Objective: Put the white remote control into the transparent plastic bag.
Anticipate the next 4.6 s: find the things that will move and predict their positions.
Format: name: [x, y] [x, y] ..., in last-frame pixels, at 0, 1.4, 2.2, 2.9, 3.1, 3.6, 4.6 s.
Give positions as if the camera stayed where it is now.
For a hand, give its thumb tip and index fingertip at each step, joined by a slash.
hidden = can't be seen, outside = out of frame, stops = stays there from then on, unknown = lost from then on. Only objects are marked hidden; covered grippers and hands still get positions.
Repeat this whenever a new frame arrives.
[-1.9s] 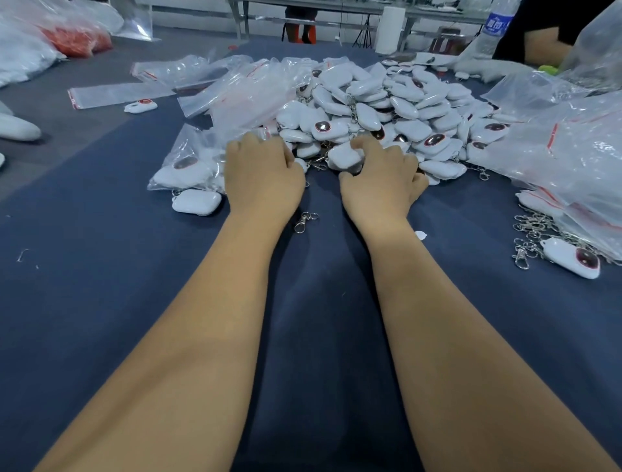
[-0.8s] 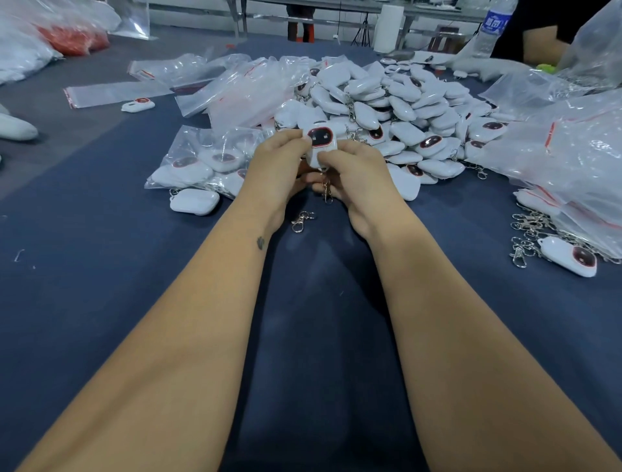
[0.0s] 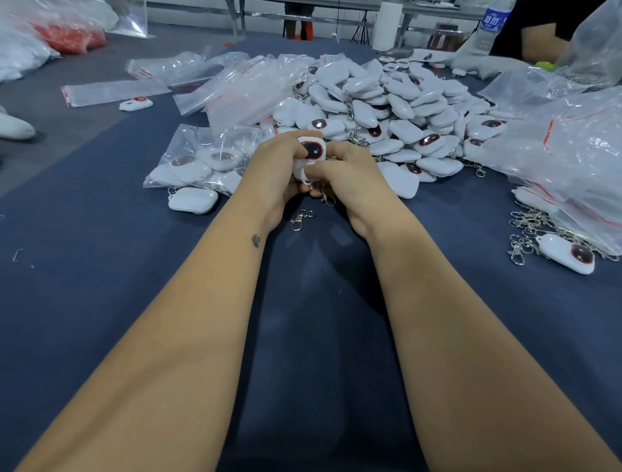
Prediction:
clear zip bag of white remotes: [209, 162] [209, 162] [216, 161] [226, 163] [211, 162] stops
white keychain remote control: [310, 157] [330, 153] [309, 134] hidden hidden hidden hidden
white keychain remote control: hidden hidden hidden [343, 151] [343, 151] [334, 167] [332, 150]
left hand: [304, 161]/[324, 140] [304, 141]/[319, 142] [288, 128]/[294, 121] [293, 162]/[303, 139] [265, 163]/[273, 139] [301, 146]/[306, 131] [327, 161]/[335, 132]
right hand: [309, 175]/[299, 159] [331, 145]/[329, 152] [303, 153]/[301, 145] [347, 163]/[341, 140] [338, 179]/[346, 136] [348, 166]/[336, 149] [332, 153]/[342, 116]

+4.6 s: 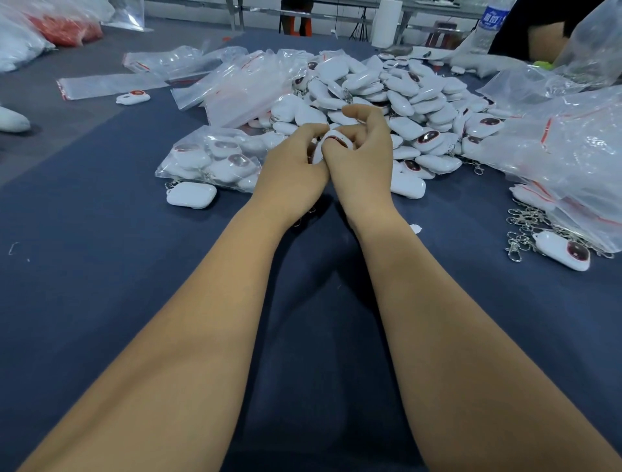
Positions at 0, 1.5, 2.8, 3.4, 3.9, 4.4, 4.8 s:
clear zip bag of white remotes: [216, 159] [216, 159] [216, 159] [202, 157] [203, 158] [213, 155] [219, 158]
white keychain remote control: [331, 145] [314, 152] [317, 149] [335, 130] [314, 126] hidden hidden
left hand: [326, 157]/[334, 128] [309, 146]/[314, 143] [310, 146]/[322, 139] [263, 116]/[275, 127] [273, 133]/[278, 132] [285, 129]/[289, 115] [296, 142]/[300, 124]
right hand: [331, 148]/[341, 111] [318, 166]/[305, 156] [317, 150]/[315, 155] [343, 128]/[346, 132] [313, 143]/[322, 130] [297, 164]/[290, 162] [337, 172]/[327, 130]

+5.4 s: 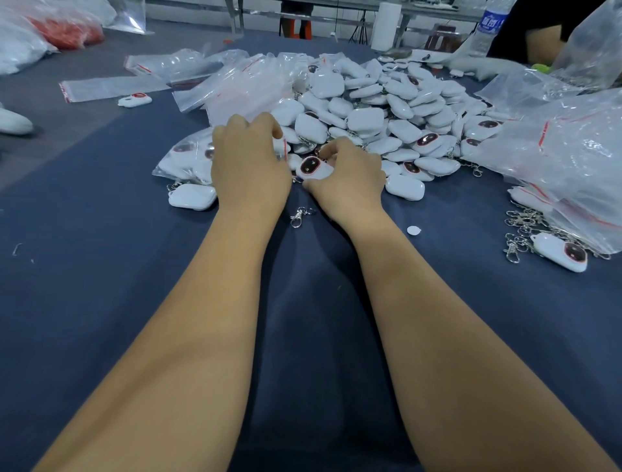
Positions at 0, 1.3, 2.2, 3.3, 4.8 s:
white keychain remote control: [315, 168] [315, 150] [315, 153] [320, 145] hidden
left hand: [262, 155]/[270, 132] [313, 141]/[320, 124] [309, 149]/[322, 131] [315, 141]/[328, 131] [291, 118]/[299, 115]
right hand: [311, 175]/[321, 154] [311, 164]/[302, 156] [313, 150]/[306, 149] [318, 160]/[311, 150] [299, 146]/[288, 152]

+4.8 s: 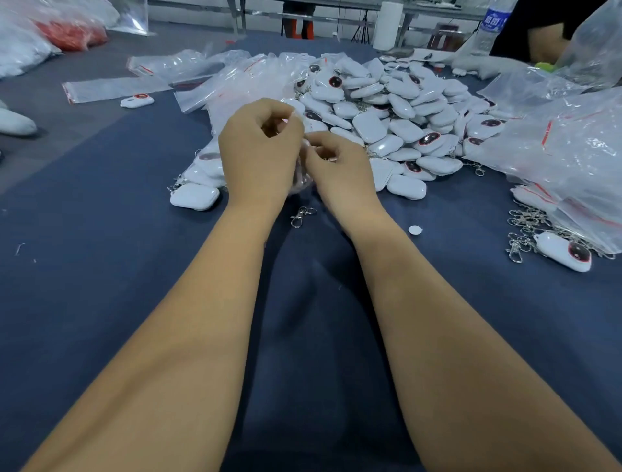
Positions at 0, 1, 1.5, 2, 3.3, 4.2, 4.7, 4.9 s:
clear zip bag of white remotes: [214, 164] [200, 164] [216, 162] [216, 162] [216, 162] [216, 162] [216, 162] [210, 163]
white keychain remote control: hidden [335, 164] [335, 166] [328, 133] [314, 154] [314, 158] [329, 146] [337, 139]
left hand: [292, 118]/[300, 115] [247, 152]/[257, 134] [314, 144]/[333, 145] [292, 132]/[306, 126] [301, 148]/[325, 136] [309, 149]/[326, 140] [305, 138]/[312, 108] [290, 149]/[292, 136]
right hand: [300, 145]/[289, 151] [345, 169]/[337, 133] [336, 175]/[340, 156] [321, 129]/[321, 123] [305, 167]/[306, 144] [313, 155]/[302, 143] [329, 144]/[322, 135] [337, 151]/[337, 137]

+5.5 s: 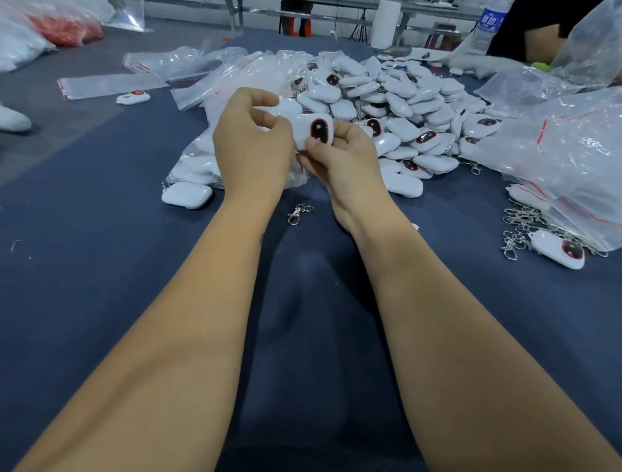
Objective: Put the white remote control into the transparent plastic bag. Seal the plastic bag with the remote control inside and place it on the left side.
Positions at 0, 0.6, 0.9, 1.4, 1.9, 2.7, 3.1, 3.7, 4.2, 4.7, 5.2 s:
clear zip bag of white remotes: [212, 158] [284, 164] [300, 162] [322, 186] [315, 169] [307, 187] stops
left hand: [274, 126]/[280, 101] [252, 117]/[278, 104] [257, 128]/[261, 133] [346, 151]/[340, 163] [299, 124]/[302, 122] [278, 122]/[286, 135] [273, 122]/[274, 130] [285, 130]/[288, 137] [275, 122]/[283, 132] [289, 124]/[294, 135] [305, 129]/[307, 138]
right hand: [307, 142]/[312, 130] [291, 160]/[290, 143] [335, 137]/[319, 130] [370, 129]/[374, 115] [346, 113]/[336, 128] [344, 125]/[339, 139] [349, 133]/[347, 139] [341, 130]/[342, 147] [330, 134]/[330, 141] [326, 137]/[330, 141] [319, 140]/[323, 135]

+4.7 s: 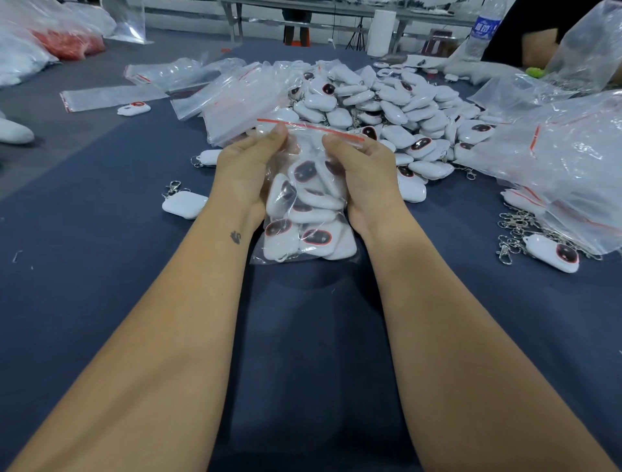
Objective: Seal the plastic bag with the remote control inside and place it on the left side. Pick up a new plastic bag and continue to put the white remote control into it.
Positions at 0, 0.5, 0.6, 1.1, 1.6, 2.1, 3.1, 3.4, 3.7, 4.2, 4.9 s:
clear zip bag of white remotes: [306, 194] [307, 195] [307, 195] [308, 196] [307, 195] [304, 195] [103, 76] [134, 139] [120, 141] stops
empty clear zip bag: hidden hidden hidden hidden hidden hidden [243, 92] [243, 92] [243, 92] [274, 95] [260, 133]
left hand: [285, 134]/[290, 144] [302, 138]/[303, 147] [304, 142]/[305, 148] [311, 148]/[314, 149] [289, 131]/[300, 145] [270, 129]/[282, 145] [107, 48]/[102, 51] [138, 128]/[135, 99] [224, 135]/[241, 95] [264, 101]/[270, 109] [215, 126]/[216, 130]
right hand: [322, 145]/[326, 149] [315, 148]/[319, 144] [314, 148]/[313, 147] [313, 149]/[316, 147] [317, 145]/[320, 145] [327, 135]/[319, 149] [107, 88]/[150, 84] [171, 135]/[173, 131] [233, 164]/[228, 177] [306, 135]/[302, 128] [359, 143]/[347, 137]

